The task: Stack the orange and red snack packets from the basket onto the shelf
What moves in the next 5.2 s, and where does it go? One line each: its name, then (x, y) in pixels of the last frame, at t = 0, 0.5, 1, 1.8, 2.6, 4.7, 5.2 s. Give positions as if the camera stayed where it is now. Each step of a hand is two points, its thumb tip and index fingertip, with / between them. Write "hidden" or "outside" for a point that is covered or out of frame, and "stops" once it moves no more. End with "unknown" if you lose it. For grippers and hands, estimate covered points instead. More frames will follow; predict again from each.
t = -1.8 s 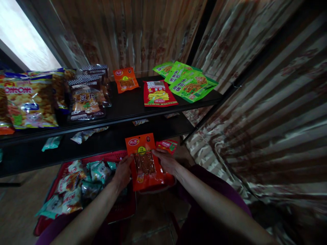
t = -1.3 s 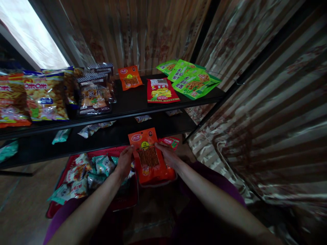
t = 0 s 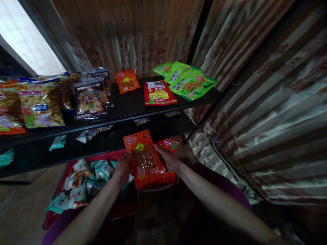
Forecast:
orange snack stick packet: (143, 158) (140, 152) (142, 148) (146, 151) (143, 146) (143, 159) (146, 156)
left hand: (133, 152)/(135, 152) (132, 150)/(135, 150) (144, 162)/(143, 157) (145, 166)/(146, 160) (146, 159)/(141, 147) (130, 149)/(135, 148) (140, 160)/(139, 153)
right hand: (154, 146)/(150, 149) (154, 160)/(150, 153) (155, 159)/(152, 149) (157, 155)/(155, 152) (151, 158)/(146, 155) (153, 150)/(153, 148) (155, 147)/(156, 145)

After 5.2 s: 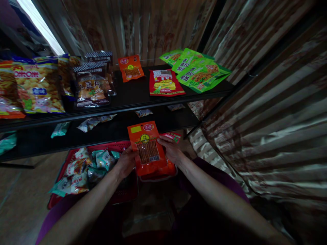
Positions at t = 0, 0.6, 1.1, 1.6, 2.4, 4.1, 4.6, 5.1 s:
orange snack stick packet: (148, 148) (142, 145) (142, 145) (142, 141) (144, 146) (150, 152) (146, 148) (144, 148)
left hand: (142, 152)/(141, 145) (137, 149)/(137, 140) (138, 147)/(138, 141) unknown
right hand: (157, 140)/(158, 137) (155, 147)/(154, 143) (155, 147)/(153, 141) (145, 161)/(144, 145) (151, 153)/(147, 150) (160, 141)/(158, 142) (157, 149)/(153, 148) (156, 151)/(153, 148)

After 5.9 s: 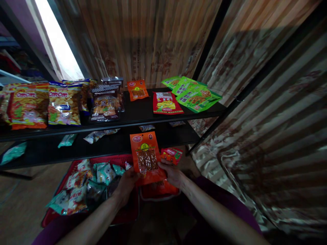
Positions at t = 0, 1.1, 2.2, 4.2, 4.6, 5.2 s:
orange snack stick packet: (147, 158) (146, 162) (153, 140) (138, 87) stops
left hand: (145, 173)/(145, 168) (144, 176)/(145, 171) (145, 157)/(147, 151) unknown
right hand: (157, 163)/(157, 161) (160, 172)/(156, 165) (174, 154)/(167, 143) (146, 94)/(144, 90) (146, 95)/(145, 92) (146, 95)/(143, 93)

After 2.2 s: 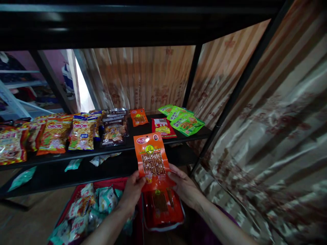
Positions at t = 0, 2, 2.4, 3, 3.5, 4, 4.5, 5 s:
orange snack stick packet: (152, 162) (140, 117) stops
right hand: (168, 173)/(163, 164) (146, 121)/(144, 117) (145, 122)/(145, 119) (146, 121)/(143, 120) (145, 122)/(145, 122) (144, 123)/(145, 121) stops

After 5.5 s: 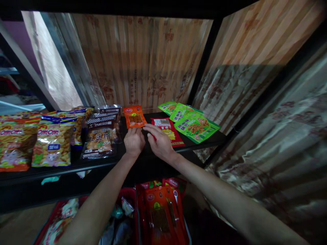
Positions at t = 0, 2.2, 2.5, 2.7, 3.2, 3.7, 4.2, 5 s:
orange snack stick packet: (159, 215) (160, 223) (150, 207) (146, 205) (153, 217) (144, 222) (147, 220) (146, 207)
right hand: (151, 135)/(143, 129) (163, 220)/(160, 213) (165, 209)/(162, 207) (163, 214)/(164, 207) (160, 193)/(160, 191) (153, 196)/(152, 194) (156, 194)/(155, 192) (155, 196)/(157, 192)

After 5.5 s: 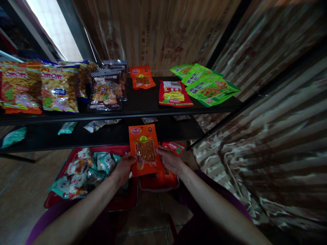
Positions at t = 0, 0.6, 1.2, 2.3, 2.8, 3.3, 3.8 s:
left hand: (141, 157)/(141, 153) (140, 156)/(139, 153) (140, 157)/(140, 152) (139, 159)/(140, 154) (139, 157)/(139, 151) (150, 157)/(148, 148) (141, 155)/(144, 151)
right hand: (155, 150)/(154, 148) (154, 165)/(151, 157) (155, 167)/(152, 158) (154, 148)/(152, 148) (157, 149)/(155, 148) (149, 159)/(145, 157) (160, 144)/(158, 141)

